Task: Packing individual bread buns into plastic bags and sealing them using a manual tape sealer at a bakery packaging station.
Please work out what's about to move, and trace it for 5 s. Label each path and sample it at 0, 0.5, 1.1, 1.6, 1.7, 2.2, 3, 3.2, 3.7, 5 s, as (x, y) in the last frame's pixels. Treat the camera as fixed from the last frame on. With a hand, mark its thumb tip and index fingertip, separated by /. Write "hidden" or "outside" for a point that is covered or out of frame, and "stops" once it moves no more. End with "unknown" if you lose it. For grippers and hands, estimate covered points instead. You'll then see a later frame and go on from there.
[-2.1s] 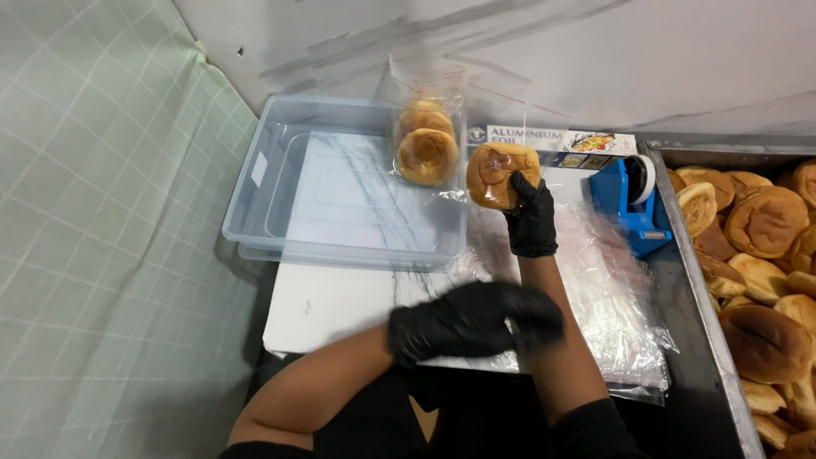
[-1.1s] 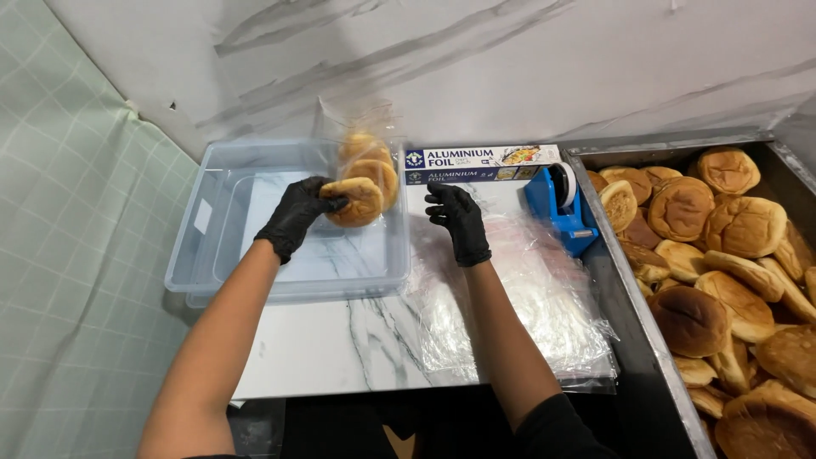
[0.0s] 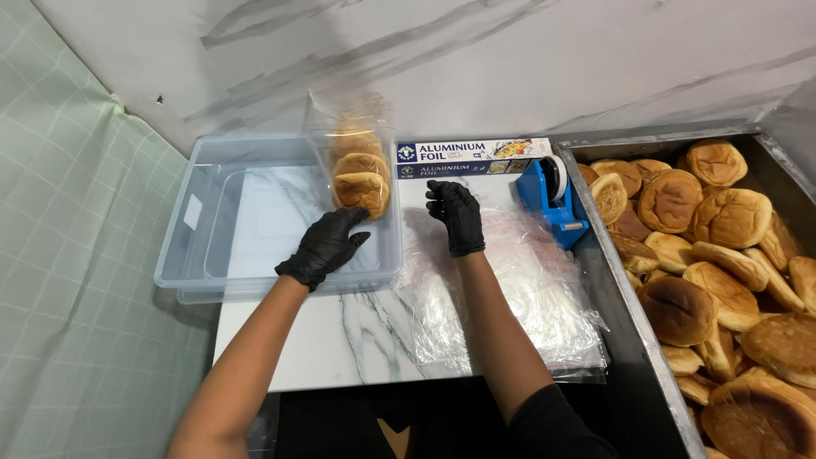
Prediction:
clear plastic bag: hidden hidden hidden hidden hidden (480, 303) (481, 280) (480, 267) (482, 252) (511, 161)
stack of clear plastic bags: (513, 296) (513, 296) (513, 296) (513, 296) (477, 293) (484, 285) (474, 265) (467, 251) (452, 253) (452, 253)
left hand: (365, 232)/(365, 213) (444, 270)/(457, 251) (463, 306)/(454, 256) (457, 295)/(459, 262) (456, 294)/(464, 268) (454, 289)/(464, 269) (451, 289)/(460, 278) (445, 288)/(459, 277) (446, 285)/(452, 273) (457, 307)/(473, 294)
right hand: (440, 183)/(432, 182) (489, 179)/(477, 176) (572, 169)/(560, 165) (508, 334)/(541, 285) (492, 375)/(523, 302) (487, 367)/(485, 303) (463, 347)/(480, 282) (455, 323)/(475, 265) (467, 321)/(482, 257) (520, 204)/(516, 194)

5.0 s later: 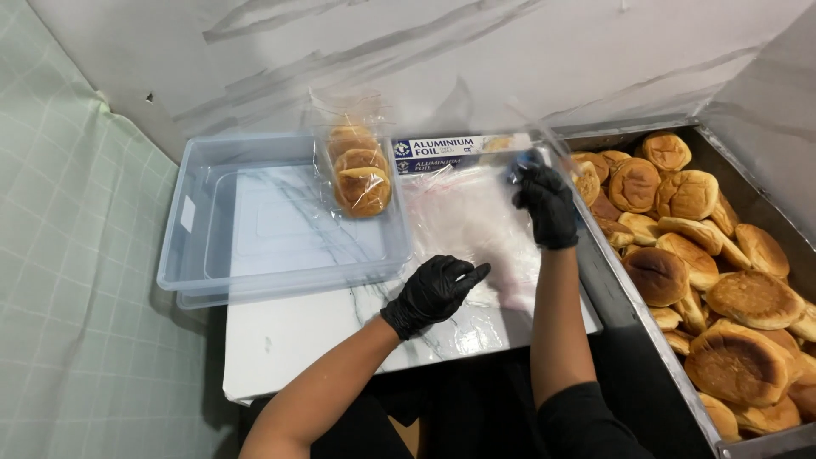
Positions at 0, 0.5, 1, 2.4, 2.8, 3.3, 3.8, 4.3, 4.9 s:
clear plastic bag: (510, 147) (466, 150) (440, 210) (428, 220) (437, 204) (416, 184) (417, 188) (428, 171) (399, 151)
left hand: (472, 284)/(488, 269) (390, 201)/(387, 175) (406, 182)/(402, 172) (382, 179)/(393, 198) (405, 191)/(400, 192) (380, 180)/(386, 185) (376, 180)/(381, 182) (403, 195)/(397, 181) (403, 201)/(412, 184)
right hand: (521, 185)/(515, 176) (481, 175)/(481, 169) (441, 190)/(435, 186) (461, 167)/(459, 174) (478, 162)/(471, 167) (444, 180)/(439, 181) (457, 177)/(446, 181) (473, 170)/(458, 175) (451, 211)/(427, 164)

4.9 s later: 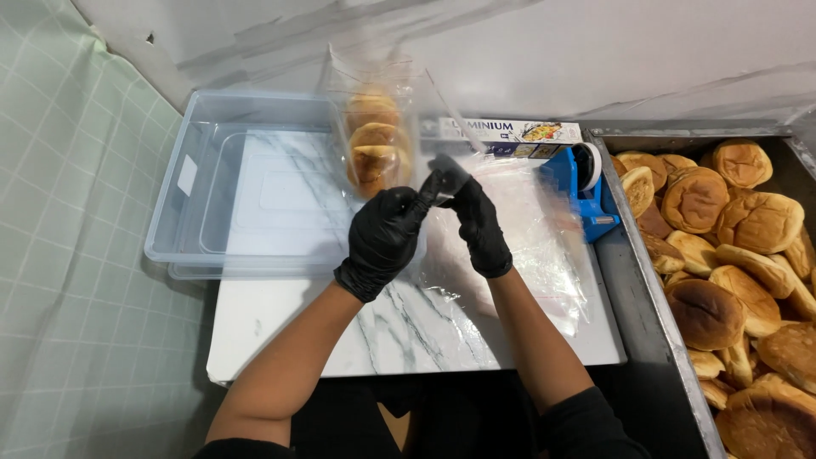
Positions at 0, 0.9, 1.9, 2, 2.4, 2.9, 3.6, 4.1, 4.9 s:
clear plastic bag: (418, 140) (467, 185) (447, 220) (447, 220) (442, 227) (438, 233) (457, 219) (451, 224) (445, 232)
golden bread bun: (636, 191) (636, 191) (636, 191) (636, 191) (636, 191) (636, 191) (636, 191) (636, 191) (694, 178)
left hand: (417, 199)/(430, 181) (385, 167)/(387, 151) (419, 204)/(414, 173) (419, 201)/(413, 177) (419, 184)/(423, 183) (404, 181)/(403, 181) (418, 183)/(425, 191) (418, 184)/(433, 201) (410, 183)/(424, 199)
right hand: (470, 226)/(450, 158) (512, 177)/(499, 155) (456, 188)/(465, 178) (458, 189)/(470, 182) (466, 187)/(470, 187) (477, 191)/(472, 189) (497, 174)/(498, 161) (667, 137)/(656, 140) (693, 181)/(720, 159)

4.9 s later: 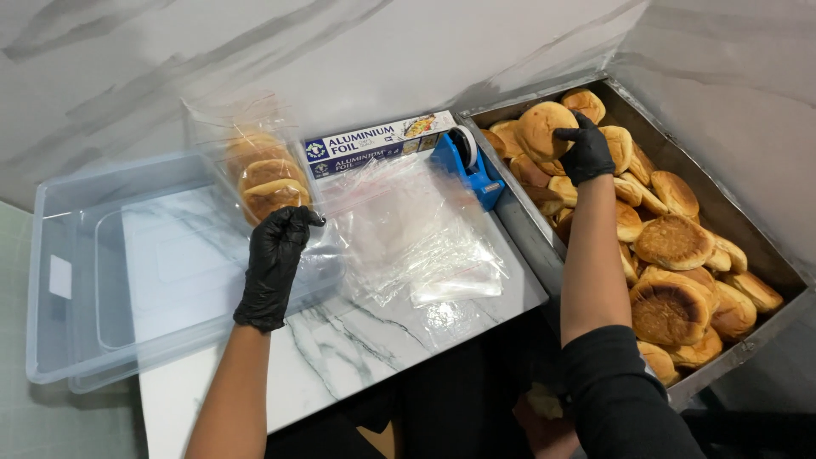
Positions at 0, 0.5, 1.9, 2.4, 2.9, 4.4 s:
clear plastic bag: (351, 242) (355, 251) (361, 264) (365, 261) (365, 256) (355, 248)
golden bread bun: (547, 130) (399, 145) (345, 195) (349, 203) (356, 229) (357, 243)
left hand: (301, 208)/(320, 219) (301, 215)/(310, 220) (328, 223)/(331, 238) (320, 221)/(323, 229) (321, 219)/(319, 230) (308, 218)/(312, 215)
right hand: (546, 133)/(560, 110) (419, 134)/(407, 122) (356, 206)/(344, 161) (357, 228)/(341, 166) (355, 215)/(337, 182) (369, 236)/(340, 193)

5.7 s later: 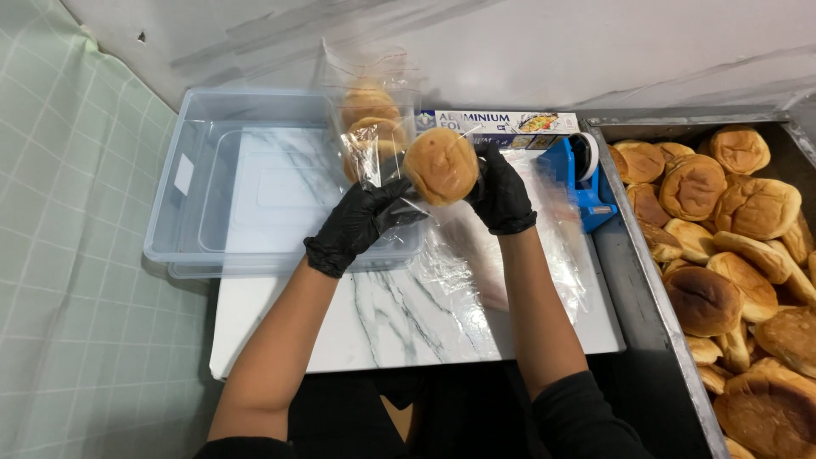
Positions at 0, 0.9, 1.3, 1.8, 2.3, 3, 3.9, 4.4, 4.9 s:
clear plastic bag: (431, 176) (440, 170) (440, 164) (424, 161) (415, 171) (419, 175) (425, 180) (429, 182) (435, 172)
golden bread bun: (441, 166) (444, 175) (442, 160) (433, 160) (422, 168) (426, 180) (425, 191) (431, 195) (434, 183)
left hand: (414, 179)/(419, 166) (405, 171)/(412, 158) (400, 171)/(400, 139) (399, 166)/(399, 149) (401, 165)/(402, 157) (408, 167)/(410, 155) (394, 157)/(413, 153) (397, 164)/(417, 164) (432, 184)/(428, 168)
right hand: (482, 148)/(472, 151) (461, 177)/(457, 167) (452, 172)/(457, 158) (465, 170)/(461, 164) (475, 159)/(467, 155) (461, 160)/(462, 151) (457, 163)/(469, 154) (455, 160)/(471, 155) (472, 147)/(481, 146)

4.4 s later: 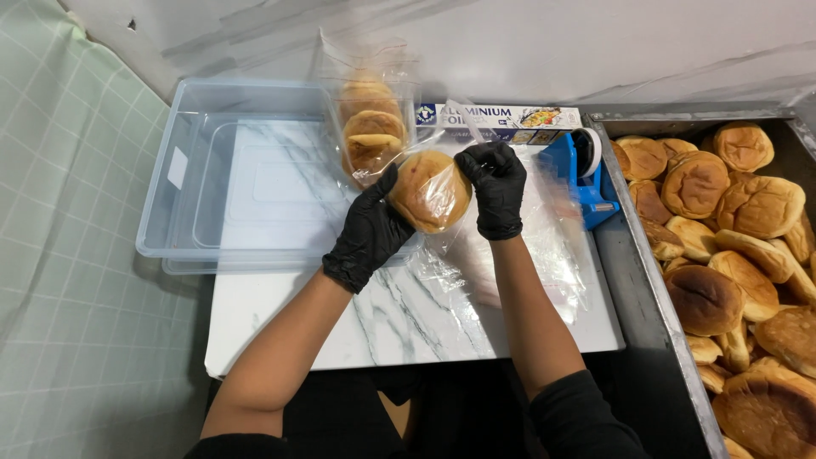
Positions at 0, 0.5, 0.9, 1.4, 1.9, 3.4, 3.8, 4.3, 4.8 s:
clear plastic bag: (428, 179) (435, 169) (425, 155) (425, 152) (419, 147) (445, 170) (444, 173) (438, 171) (437, 175)
golden bread bun: (430, 191) (433, 180) (425, 174) (425, 172) (416, 165) (445, 185) (443, 186) (435, 183) (436, 187)
left hand: (396, 160)/(416, 160) (432, 181)/(427, 164) (418, 173)/(413, 155) (415, 175)/(408, 152) (411, 170)/(402, 149) (403, 169)/(390, 130) (411, 162)/(407, 150) (391, 155)/(393, 150) (391, 158)/(393, 150)
right hand: (455, 156)/(471, 151) (472, 143)/(482, 142) (500, 146)/(510, 140) (514, 141)/(525, 120) (456, 149)/(447, 139) (491, 145)/(470, 145) (489, 152)/(468, 145) (488, 146)/(468, 138) (485, 145)/(471, 142)

